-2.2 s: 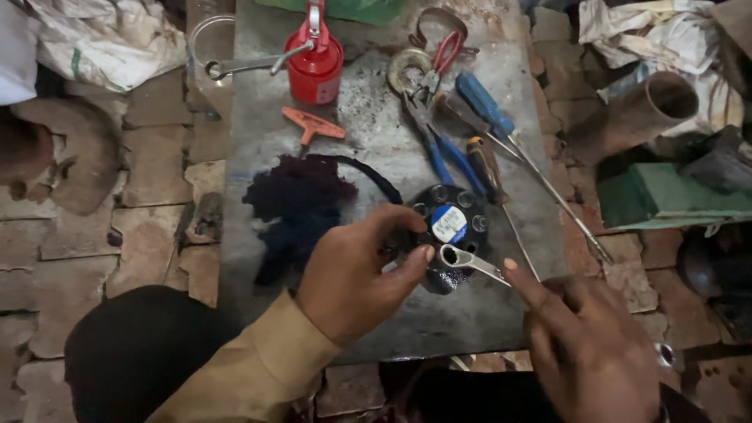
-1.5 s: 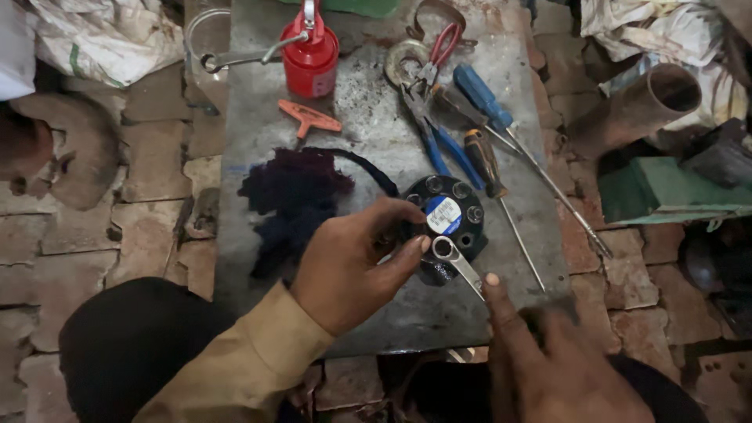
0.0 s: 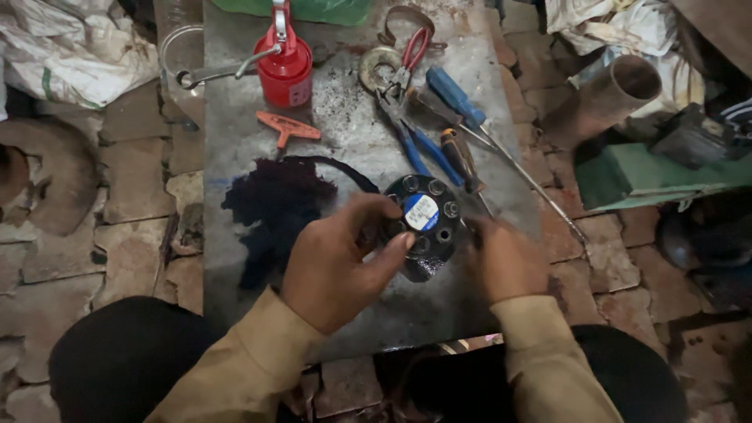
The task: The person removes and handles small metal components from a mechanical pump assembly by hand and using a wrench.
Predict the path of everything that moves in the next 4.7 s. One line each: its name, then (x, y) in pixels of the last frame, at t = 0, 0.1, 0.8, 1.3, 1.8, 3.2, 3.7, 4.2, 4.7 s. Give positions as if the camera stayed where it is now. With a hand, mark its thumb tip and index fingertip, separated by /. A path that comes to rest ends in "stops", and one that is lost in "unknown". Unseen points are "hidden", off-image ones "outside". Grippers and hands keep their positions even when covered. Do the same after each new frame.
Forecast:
black round pump assembly with blue-white label: (421, 223) (425, 221) (436, 212) (442, 200) (436, 198) (441, 200) (444, 200) stops
dark hex bolt: (421, 246) (421, 246) (421, 246) (444, 228) (444, 223) hidden hidden hidden hidden
dark hex bolt: hidden hidden hidden hidden (417, 210) (426, 206) (428, 209) (432, 204) (440, 206)
left hand: (404, 241)/(393, 216) (404, 242)/(402, 213) (424, 231)/(407, 207) (427, 224)/(417, 201) (338, 174)/(329, 169) (383, 205)/(383, 195) stops
right hand: (469, 248)/(470, 223) (467, 241)/(466, 215) (482, 237)/(485, 214) (441, 240)/(462, 227) (435, 232)/(453, 204) (424, 218)/(447, 193) (435, 232)/(440, 196) (427, 218)/(452, 189) (421, 222)/(460, 176)

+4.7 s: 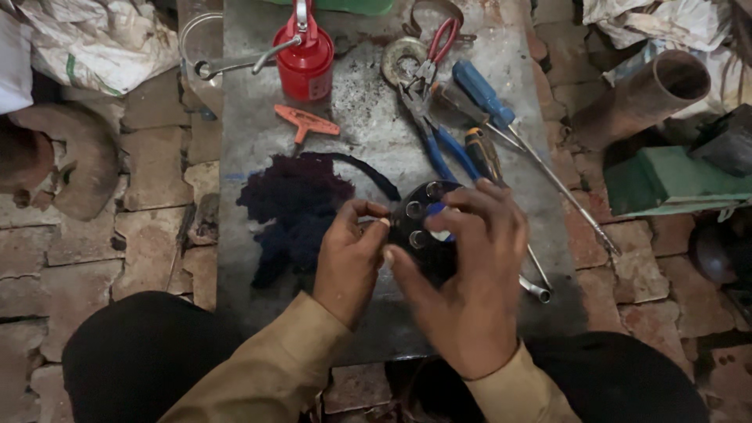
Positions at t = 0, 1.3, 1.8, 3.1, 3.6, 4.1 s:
right hand: (401, 252)/(434, 217) (409, 264)/(409, 228) (403, 251)/(436, 230) (411, 260)/(418, 229) (400, 255)/(422, 218) (399, 247)/(422, 228)

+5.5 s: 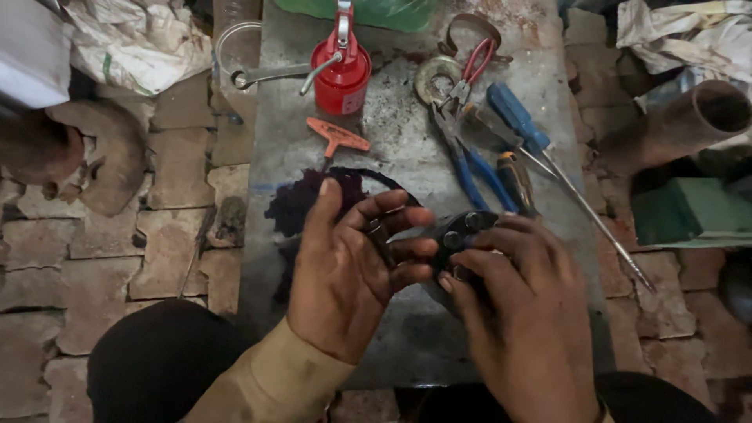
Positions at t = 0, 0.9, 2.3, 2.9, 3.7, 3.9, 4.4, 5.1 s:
black round pump assembly with blue-white label: (470, 251) (484, 259) (484, 259) (483, 254) (486, 258) (484, 261) (487, 261) (492, 259)
dark hex bolt: (455, 269) (501, 274) hidden hidden hidden hidden hidden hidden
left hand: (319, 192)/(397, 202) (387, 214)/(436, 227) (439, 247)/(438, 259) (489, 302)/(487, 274) (505, 298)/(482, 263) (458, 252)/(440, 220) (470, 258)/(451, 225) (461, 251)/(463, 225)
right hand: (450, 284)/(464, 260) (514, 271)/(532, 234) (489, 298)/(536, 272) (531, 297)/(562, 276) (515, 297)/(550, 270) (479, 301)/(555, 233) (488, 303)/(531, 256) (494, 305)/(513, 268)

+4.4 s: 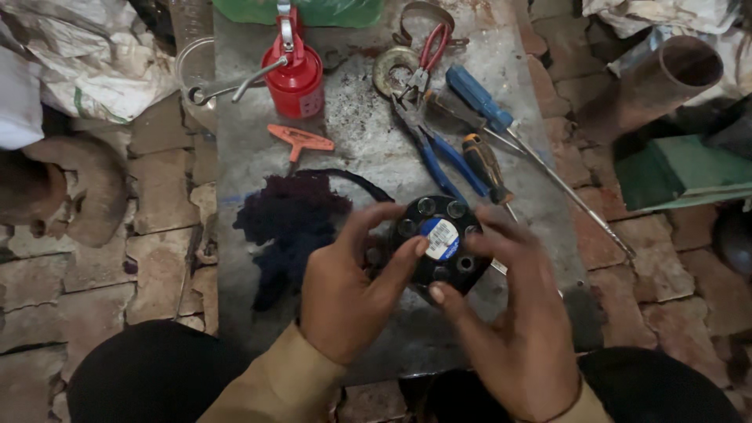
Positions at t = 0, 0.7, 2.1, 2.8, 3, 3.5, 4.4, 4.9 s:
left hand: (416, 245)/(397, 214) (409, 238)/(409, 212) (407, 239)/(412, 217) (409, 241)/(410, 218) stops
right hand: (440, 289)/(475, 236) (445, 290)/(457, 250) (444, 298)/(446, 266) (441, 300)/(445, 266) (432, 284)/(464, 256) (437, 301)/(440, 260) (433, 289)/(455, 238) (435, 301)/(436, 256)

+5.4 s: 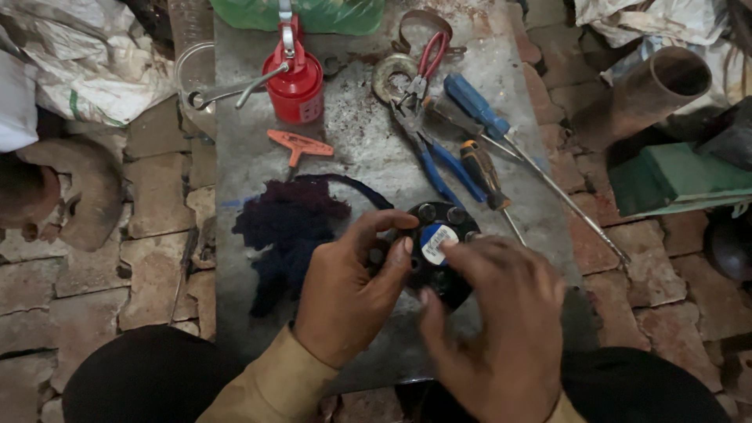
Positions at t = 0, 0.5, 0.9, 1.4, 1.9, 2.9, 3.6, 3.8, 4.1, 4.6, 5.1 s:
right hand: (435, 298)/(454, 247) (434, 301)/(428, 258) (439, 301)/(448, 252) (433, 308)/(437, 258) (434, 298)/(438, 259) (438, 298)/(438, 258) (447, 300)/(458, 271) (452, 299)/(463, 270) (433, 302)/(446, 261) (440, 300)/(454, 271) (440, 301)/(456, 273)

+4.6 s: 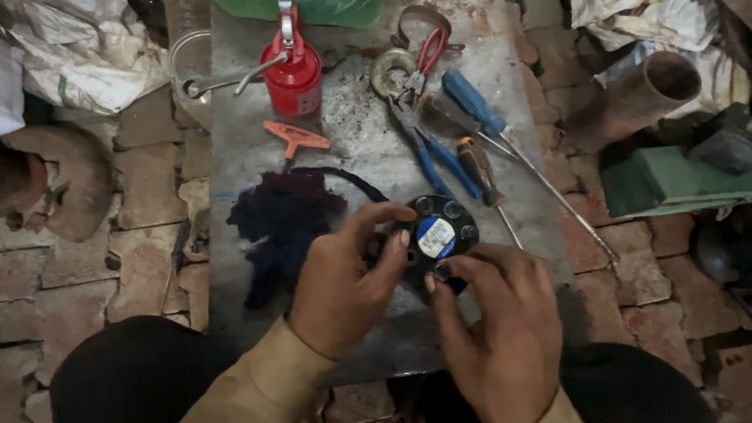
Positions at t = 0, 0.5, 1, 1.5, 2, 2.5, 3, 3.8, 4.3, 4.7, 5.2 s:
dark hex bolt: (442, 271) (444, 276) (442, 276) (437, 283) (453, 296) hidden hidden hidden hidden hidden hidden
left hand: (406, 235)/(407, 213) (402, 241)/(405, 220) (404, 243)/(404, 219) (403, 248)/(404, 221) (366, 242)/(388, 274) (345, 237)/(362, 275) (348, 248)/(361, 235) (364, 240)/(372, 231) (375, 250)/(375, 234) (358, 238)/(370, 225) (343, 233)/(368, 221)
right hand: (440, 288)/(455, 259) (440, 289)/(457, 262) (433, 288)/(451, 265) (438, 297)/(448, 275) (470, 289)/(483, 262) (464, 253)/(481, 228) (466, 253)/(461, 226) (464, 249)/(464, 229) (461, 250)/(463, 232) (461, 249)/(467, 226) (463, 248)/(460, 229)

